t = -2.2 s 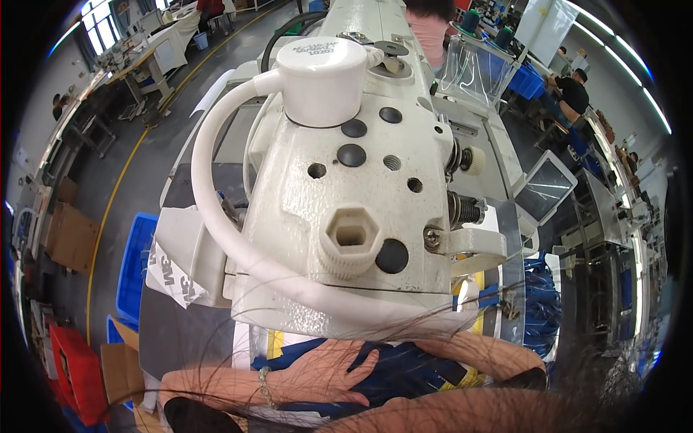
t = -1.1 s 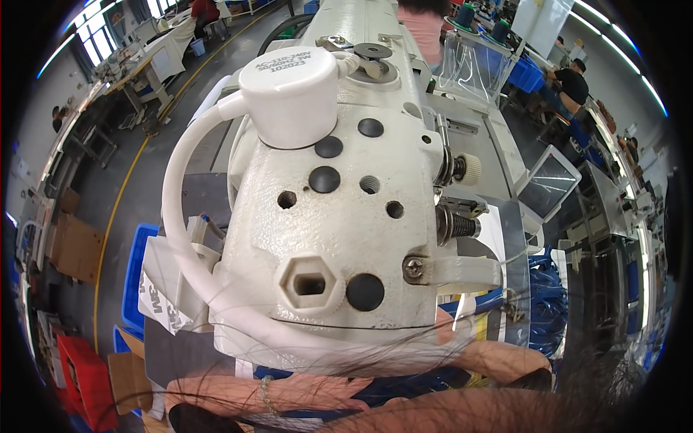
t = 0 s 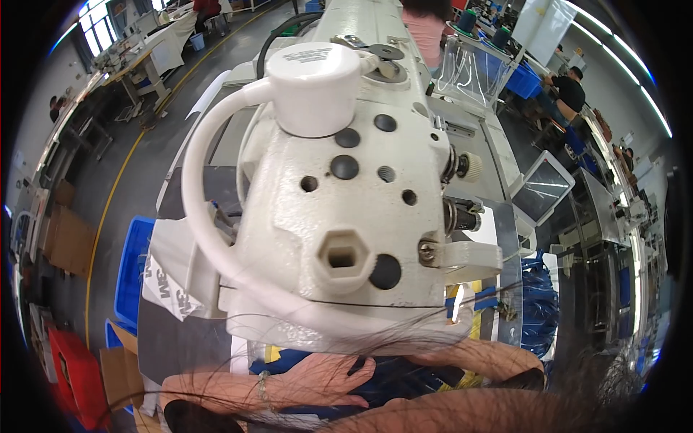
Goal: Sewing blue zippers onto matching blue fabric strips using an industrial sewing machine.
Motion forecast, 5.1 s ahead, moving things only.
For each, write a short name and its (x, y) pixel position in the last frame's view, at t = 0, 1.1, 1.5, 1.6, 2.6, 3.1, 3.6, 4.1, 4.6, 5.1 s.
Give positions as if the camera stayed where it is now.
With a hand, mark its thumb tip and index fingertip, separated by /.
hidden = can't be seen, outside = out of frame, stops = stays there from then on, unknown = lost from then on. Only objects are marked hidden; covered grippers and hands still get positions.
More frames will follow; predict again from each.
left hand: (365, 401)/(369, 360) (319, 338)/(328, 323) (321, 332)/(336, 316) (322, 331)/(337, 316) (324, 325)/(343, 311) (326, 330)/(341, 312) (329, 328)/(344, 309) (328, 337)/(343, 316) (324, 333)/(342, 315) (332, 331)/(347, 312)
right hand: (399, 342)/(386, 327) (394, 314)/(380, 307) (390, 292)/(364, 284) (390, 293)/(363, 287) (403, 314)/(378, 311) (405, 327)/(383, 321) (407, 324)/(388, 320) (406, 328)/(387, 323) (405, 330)/(381, 325) (404, 328)/(384, 318)

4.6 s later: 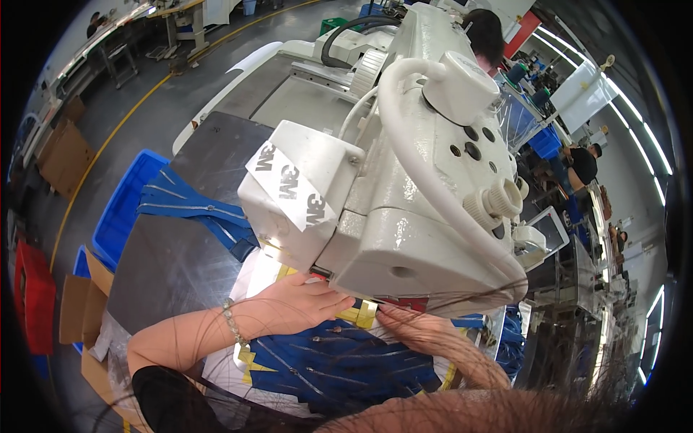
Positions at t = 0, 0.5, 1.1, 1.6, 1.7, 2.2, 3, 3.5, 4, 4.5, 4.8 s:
blue zipper: (460, 322) (458, 317) (451, 319) (450, 317) (449, 317) (446, 316) (441, 312) (438, 312) (434, 308) (439, 295) (440, 294)
left hand: (323, 314)/(346, 300) (331, 314)/(351, 298) (332, 314)/(351, 297) (330, 315)/(348, 294) (327, 315)/(342, 289) (326, 312)/(347, 288) (325, 308)/(342, 289) (323, 306)/(342, 286) (309, 299)/(327, 279) (314, 281)/(310, 256) (310, 280)/(326, 257)
right hand: (399, 328)/(382, 317) (397, 327)/(383, 313) (379, 326)/(372, 312) (373, 324)/(365, 304) (372, 324)/(363, 304) (370, 326)/(362, 304) (371, 323)/(367, 307) (366, 323)/(362, 305) (355, 316)/(353, 299) (356, 302)/(354, 284) (362, 304)/(360, 287)

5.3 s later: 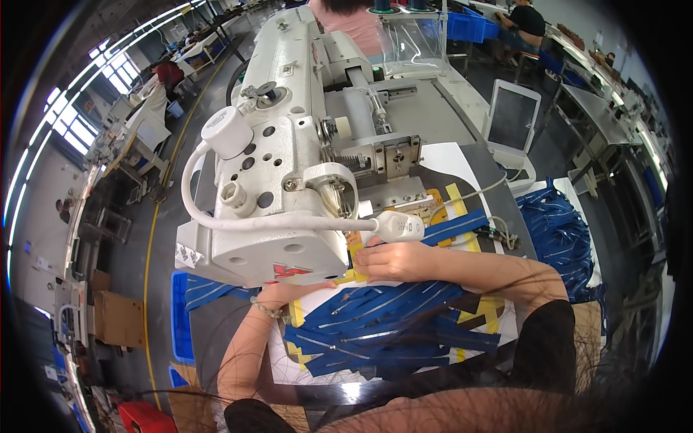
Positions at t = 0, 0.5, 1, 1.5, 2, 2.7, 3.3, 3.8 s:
blue zipper: (435, 234) (442, 244) (436, 256) (424, 257) (422, 264) (411, 296) (433, 275) (418, 275)
blue zipper: hidden hidden (235, 302) (237, 300) (247, 303) (243, 344) stops
left hand: (336, 288)/(328, 266) (337, 305)/(320, 275) (342, 307)/(326, 298) (343, 303)/(331, 284) (358, 311)/(354, 277) (332, 298)/(328, 286) (316, 288)/(321, 281) (314, 293)/(326, 282)
right hand: (372, 283)/(361, 269) (373, 270)/(356, 246) (382, 280)/(356, 264) (370, 278)/(362, 277) (397, 287)/(383, 290) (376, 334)/(347, 321) (387, 297)/(372, 288) (394, 285)/(375, 287)

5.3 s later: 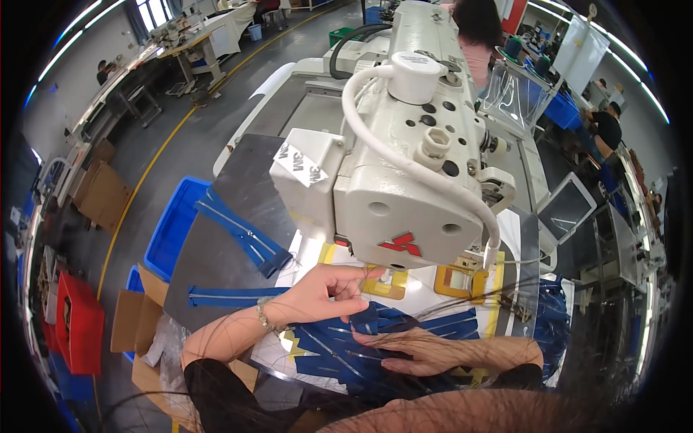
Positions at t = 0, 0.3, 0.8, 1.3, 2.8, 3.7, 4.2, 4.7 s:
small bunch of blue zippers: (245, 231) (245, 231) (245, 231) (245, 231) (235, 224) (250, 180) stops
left hand: (363, 303)/(382, 271) (365, 301)/(381, 270) (365, 295)/(379, 269) (364, 293)/(378, 270) (215, 216)/(200, 190) (312, 354)/(323, 347) (365, 402)/(380, 391) (270, 381)/(268, 360)
right hand: (384, 365)/(357, 336) (387, 368)/(358, 335) (391, 370)/(357, 335) (389, 367)/(358, 331) (424, 356)/(400, 342) (418, 388)/(398, 381) (414, 382)/(402, 374) (424, 380)/(421, 375)

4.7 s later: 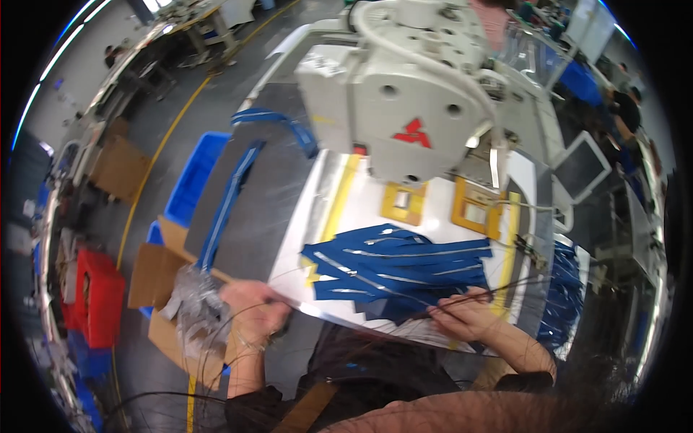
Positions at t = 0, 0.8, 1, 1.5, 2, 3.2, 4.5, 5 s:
clear plastic bag: (201, 309) (217, 301) (198, 311) (195, 313) (207, 309) (223, 320) stops
stack of dark fabric patches: hidden hidden hidden hidden (196, 308) (386, 288) (392, 335) (391, 313)
left hand: (285, 318)/(285, 296) (230, 307)/(220, 303) (221, 316)/(208, 308) (202, 315)/(209, 318) (187, 298)/(185, 294) (380, 291)/(381, 270) (388, 349)/(401, 337) (389, 324)/(387, 310)
right hand: (441, 319)/(437, 311) (506, 282)/(497, 272) (495, 276)/(487, 265) (491, 288)/(484, 274) (481, 312)/(475, 302) (415, 297)/(414, 278) (399, 325)/(401, 325) (406, 311)/(402, 310)

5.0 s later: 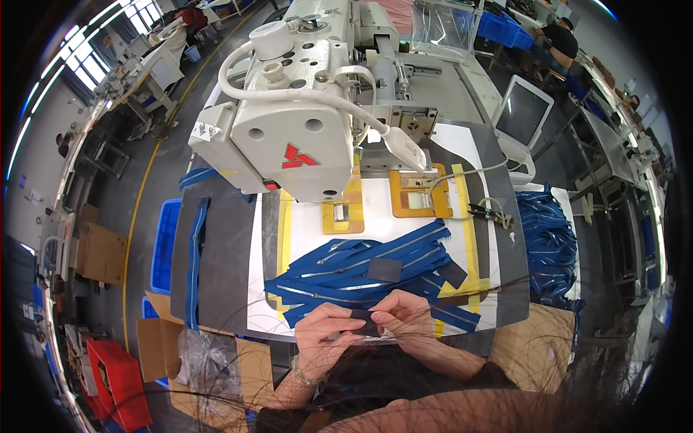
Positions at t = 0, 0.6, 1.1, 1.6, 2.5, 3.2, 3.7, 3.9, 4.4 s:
stack of dark fabric patches: (360, 322) (348, 309) (347, 309) (350, 309) (350, 322) (346, 306) hidden hidden hidden
dark fabric patch: hidden hidden hidden (366, 303) (363, 321) (361, 307) (343, 270) (345, 215) (343, 214)
left hand: (361, 332)/(356, 320) (359, 305)/(350, 305) (360, 303)/(347, 305) (359, 300)/(344, 307) (361, 323)/(344, 325) (354, 299)/(347, 310) (331, 263)/(318, 275) (326, 238)/(319, 240) (342, 259)/(340, 233)
right hand: (374, 316)/(370, 315) (366, 312)/(363, 300) (366, 309)/(365, 302) (370, 306)/(371, 302) (368, 327)/(375, 319) (362, 311)/(375, 312) (343, 267)/(355, 269) (343, 216)/(353, 221) (343, 213)/(352, 219)

